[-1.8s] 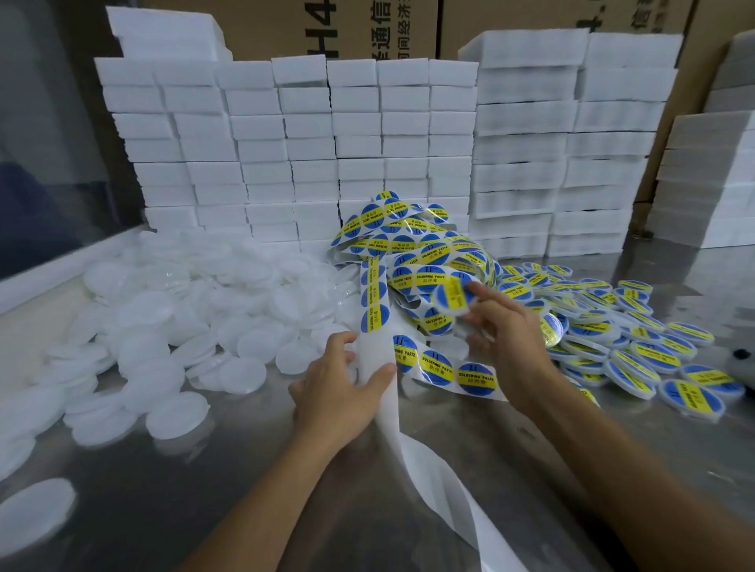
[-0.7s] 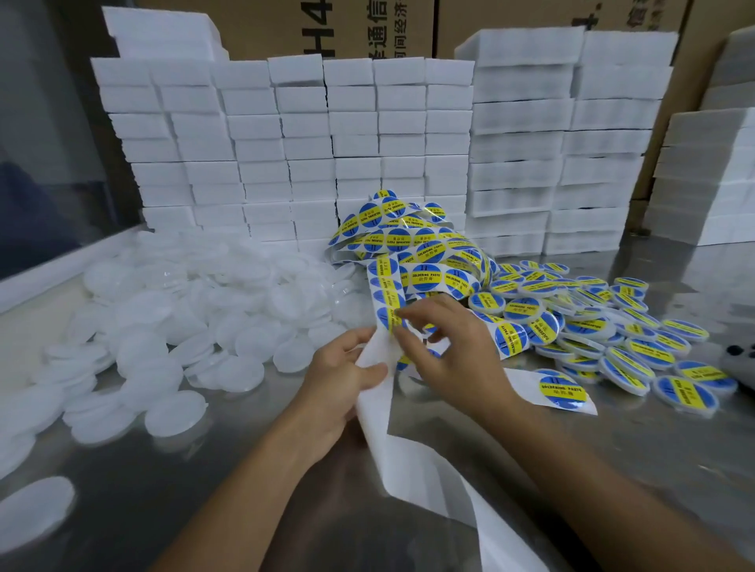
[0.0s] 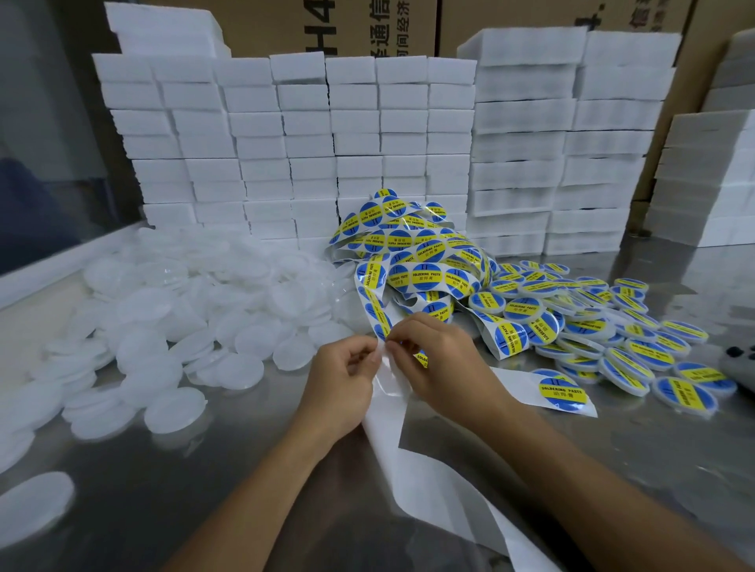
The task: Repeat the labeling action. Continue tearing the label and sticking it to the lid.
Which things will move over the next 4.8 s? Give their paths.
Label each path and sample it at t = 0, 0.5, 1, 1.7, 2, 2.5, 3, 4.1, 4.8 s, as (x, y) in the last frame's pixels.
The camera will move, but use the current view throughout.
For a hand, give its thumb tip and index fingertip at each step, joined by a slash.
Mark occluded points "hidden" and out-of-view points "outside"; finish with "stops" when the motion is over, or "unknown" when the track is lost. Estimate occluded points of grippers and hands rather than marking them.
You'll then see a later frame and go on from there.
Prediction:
long backing strip of blue and yellow labels: (380, 323) (385, 325) (388, 323) (384, 297) stops
round blue and yellow label: (382, 328) (389, 332) (433, 309) (405, 315) (408, 312) (415, 302) (415, 288) (384, 323) (386, 330)
white round plastic lid: (294, 353) (294, 353) (294, 353) (294, 353) (320, 349) (366, 344) (388, 323) (382, 325) (386, 330)
left hand: (378, 351)/(393, 353) (377, 358)/(396, 351) (370, 363)/(380, 355) (352, 369)/(340, 360) (335, 370)/(327, 363) (377, 351)/(368, 316) (378, 331)/(353, 303) (365, 333)/(361, 324) (371, 336)/(365, 330)
right hand: (392, 342)/(391, 342) (396, 340)/(397, 343) (454, 307)/(449, 331) (425, 310)/(425, 323) (418, 319)/(428, 301) (414, 315)/(425, 309) (402, 326)/(424, 302) (402, 324)/(398, 328) (400, 328)/(402, 332)

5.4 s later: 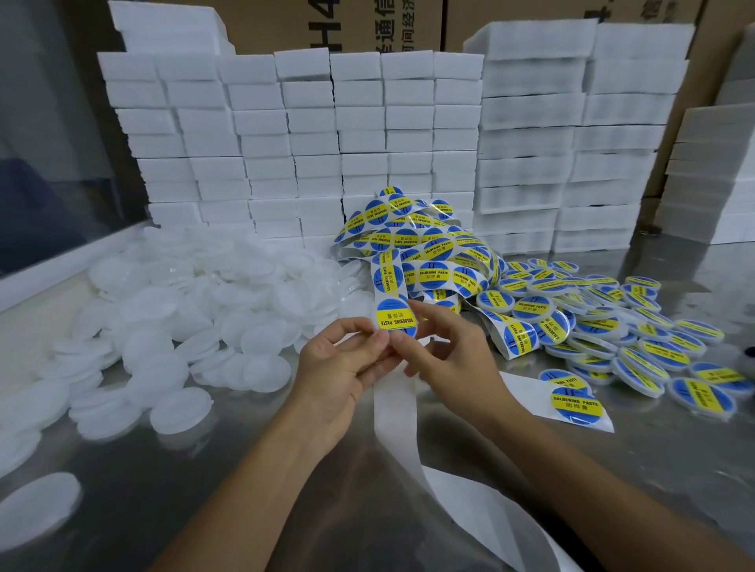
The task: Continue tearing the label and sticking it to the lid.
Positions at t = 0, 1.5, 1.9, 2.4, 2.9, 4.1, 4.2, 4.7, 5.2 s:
long backing strip of blue and yellow labels: (390, 290) (390, 290) (390, 290) (394, 320) (392, 318) stops
round blue and yellow label: (395, 318) (398, 334) (397, 340) (438, 313) hidden hidden hidden hidden hidden
white round plastic lid: (395, 318) (398, 334) (397, 340) (439, 313) hidden hidden hidden hidden hidden
round blue and yellow label: hidden hidden hidden (393, 324) (391, 322) (386, 325) (387, 326) (431, 309) (443, 293)
white round plastic lid: (268, 373) (268, 373) (268, 373) (268, 373) (268, 373) (268, 373) (268, 373) (268, 373) (293, 350)
left hand: (386, 335)/(377, 328) (376, 324)/(382, 329) (377, 329)/(380, 315) (389, 341)/(379, 341) (385, 368)/(370, 345) (387, 360)/(402, 347) (387, 360)/(402, 345) (386, 360)/(397, 351) (298, 378)/(286, 361)
right hand: (392, 336)/(402, 305) (386, 349)/(396, 336) (405, 329)/(403, 305) (421, 330)/(432, 312) (521, 285)/(531, 281) (393, 341)/(394, 337) (395, 341)/(398, 341) (446, 310)/(446, 322) (459, 300)/(460, 296)

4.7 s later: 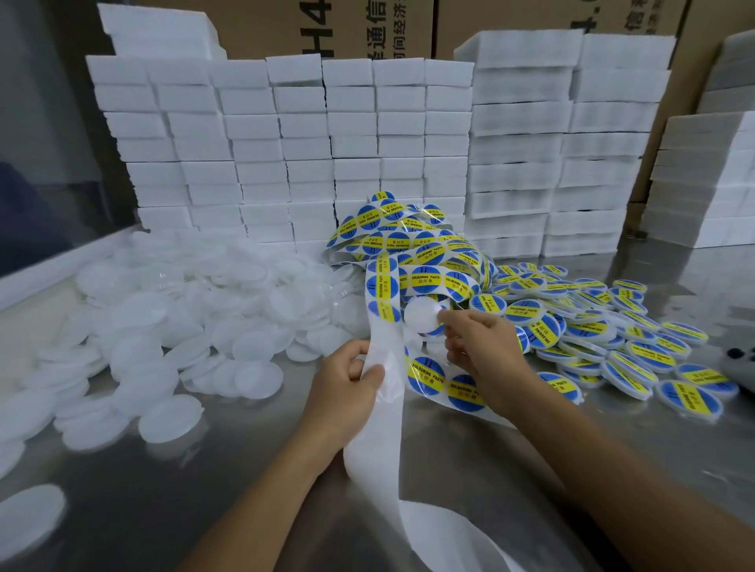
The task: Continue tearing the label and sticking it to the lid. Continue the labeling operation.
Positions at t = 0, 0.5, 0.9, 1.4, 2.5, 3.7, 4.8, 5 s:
long backing strip of blue and yellow labels: (385, 321) (386, 300) stops
round blue and yellow label: (423, 314) (435, 298) (429, 308) (428, 310) (417, 314) (398, 312) (386, 331) (391, 335)
white round plastic lid: (258, 379) (284, 355) (305, 336) (331, 313) hidden (374, 326) (385, 332) (390, 335)
left hand: (379, 365)/(390, 355) (291, 384)/(278, 367) (285, 379)/(284, 377) (318, 328)/(332, 322) (309, 371)/(325, 344) (361, 338)/(355, 328) (371, 341)/(362, 330) (376, 345)/(367, 329)
right hand: (438, 315)/(438, 326) (451, 305)/(452, 301) (445, 303)/(447, 300) (442, 305)/(444, 298) (428, 310)/(430, 310) (411, 314)/(419, 305) (402, 328)/(425, 326) (399, 330)/(419, 333)

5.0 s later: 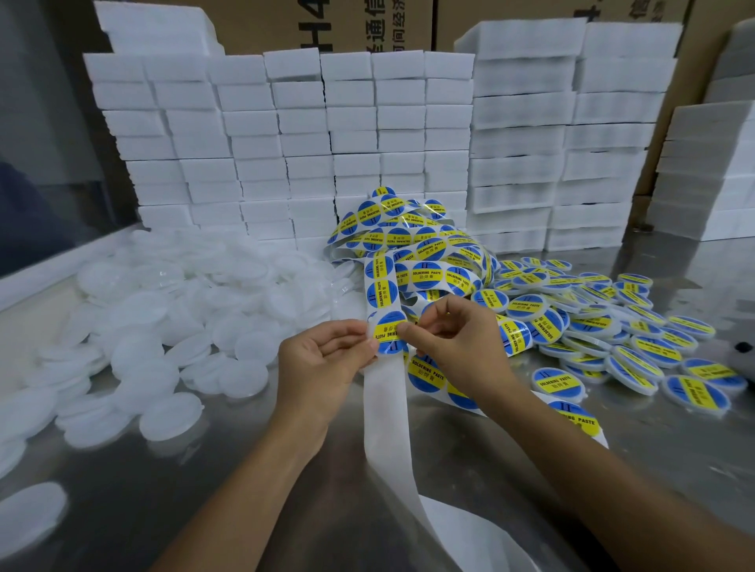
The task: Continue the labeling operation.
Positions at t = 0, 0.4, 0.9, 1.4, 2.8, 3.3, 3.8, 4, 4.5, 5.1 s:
long backing strip of blue and yellow labels: (382, 300) (382, 300) (382, 300) (382, 300) (382, 300) (387, 318) (388, 314) (386, 316) stops
round blue and yellow label: (390, 331) (388, 319) (394, 324) (405, 336) (378, 344) (520, 268) hidden hidden hidden hidden
white round plastic lid: (389, 331) (388, 320) (394, 324) (405, 336) (378, 344) (520, 268) hidden hidden hidden hidden
left hand: (375, 342)/(367, 325) (372, 334)/(368, 314) (379, 340)/(383, 316) (389, 346)/(398, 324) (359, 314)/(368, 323) (385, 366)/(363, 349) (377, 367)/(379, 345) (370, 371)/(383, 338) (379, 342)/(397, 337) (386, 343)/(396, 335)
right hand: (399, 327)/(419, 329) (383, 329)/(390, 300) (384, 320)/(395, 314) (386, 322)/(417, 335) (366, 369)/(375, 310) (506, 268)/(518, 262) (494, 276)/(501, 268) (444, 284)/(443, 282) (378, 348)/(375, 330) (387, 342)/(383, 331)

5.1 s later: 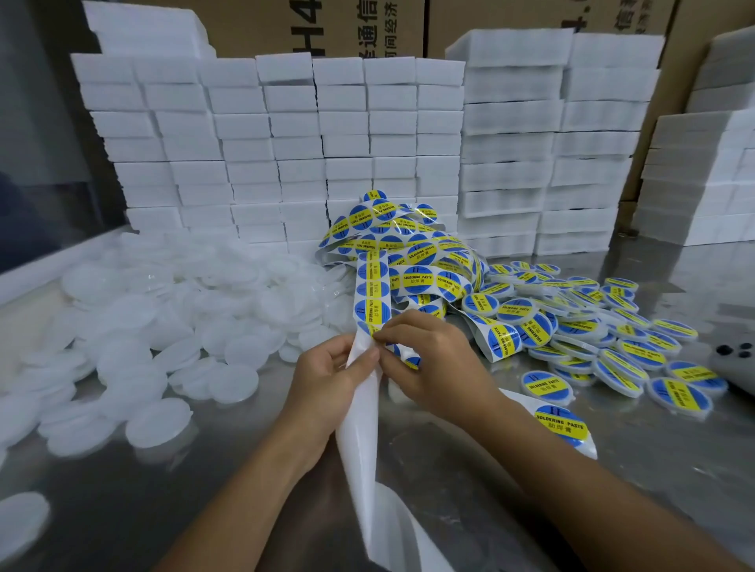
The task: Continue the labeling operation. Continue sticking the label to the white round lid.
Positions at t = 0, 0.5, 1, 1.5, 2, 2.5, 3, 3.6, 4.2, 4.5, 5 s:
round blue and yellow label: (373, 324) (399, 319) (404, 304) (402, 303) (398, 307) (406, 305) (407, 298) (367, 327) (367, 333) (368, 335) (371, 326)
white round plastic lid: (158, 422) (158, 422) (158, 422) (214, 393) (269, 364) (324, 336) (335, 333) (357, 326) (364, 334) (366, 335) (370, 327)
left hand: (378, 347)/(387, 339) (373, 362)/(383, 344) (345, 355)/(322, 353) (288, 370)/(250, 352) (269, 372)/(279, 334) (312, 345)/(315, 322) (320, 338)/(329, 323) (342, 336)/(346, 324) (349, 338)/(348, 326) (351, 339)/(350, 326) (354, 335)/(354, 320)
right hand: (378, 346)/(374, 335) (394, 330)/(391, 337) (424, 303)/(417, 304) (422, 303)/(416, 304) (417, 306)/(413, 299) (421, 314)/(422, 294) (417, 304)/(419, 305) (384, 327)/(385, 321) (383, 327)/(384, 322) (383, 329)/(383, 325) (388, 321)/(394, 322)

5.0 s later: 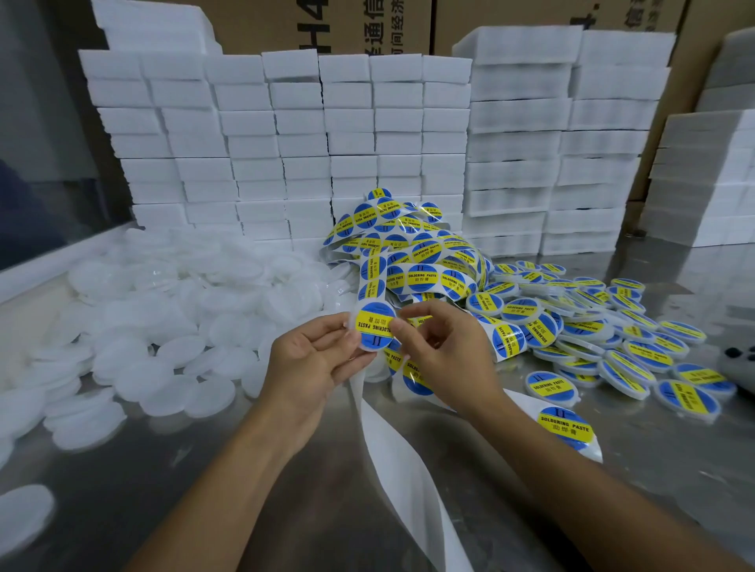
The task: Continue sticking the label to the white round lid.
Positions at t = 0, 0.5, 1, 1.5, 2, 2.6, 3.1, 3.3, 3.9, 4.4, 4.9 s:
long backing strip of blue and yellow labels: (372, 291) (372, 291) (372, 291) (372, 291) (372, 291) (372, 291) (369, 320) (357, 319) (376, 312) (375, 320) (377, 322)
round blue and yellow label: (375, 324) (395, 330) (406, 347) (379, 345) (375, 348) (377, 331) (483, 288) hidden hidden hidden hidden
white round plastic lid: (374, 324) (394, 330) (405, 346) (377, 345) (374, 348) (375, 331) (480, 288) hidden hidden hidden hidden
left hand: (357, 333)/(358, 318) (386, 342)/(385, 320) (402, 359)/(395, 327) (359, 340)/(370, 324) (357, 337)/(362, 325) (356, 326)/(358, 318) (373, 357)/(351, 339) (373, 367)/(345, 337) (409, 368)/(390, 335) (374, 356)/(383, 337) (376, 348)/(391, 348)
right hand: (392, 319)/(398, 321) (408, 309)/(402, 325) (402, 308)/(423, 347) (372, 334)/(379, 328) (374, 352)/(369, 318) (366, 358)/(377, 312) (465, 289)/(477, 284) (510, 287)/(522, 284) (391, 311)/(396, 303) (393, 349)/(382, 333) (385, 344)/(383, 338)

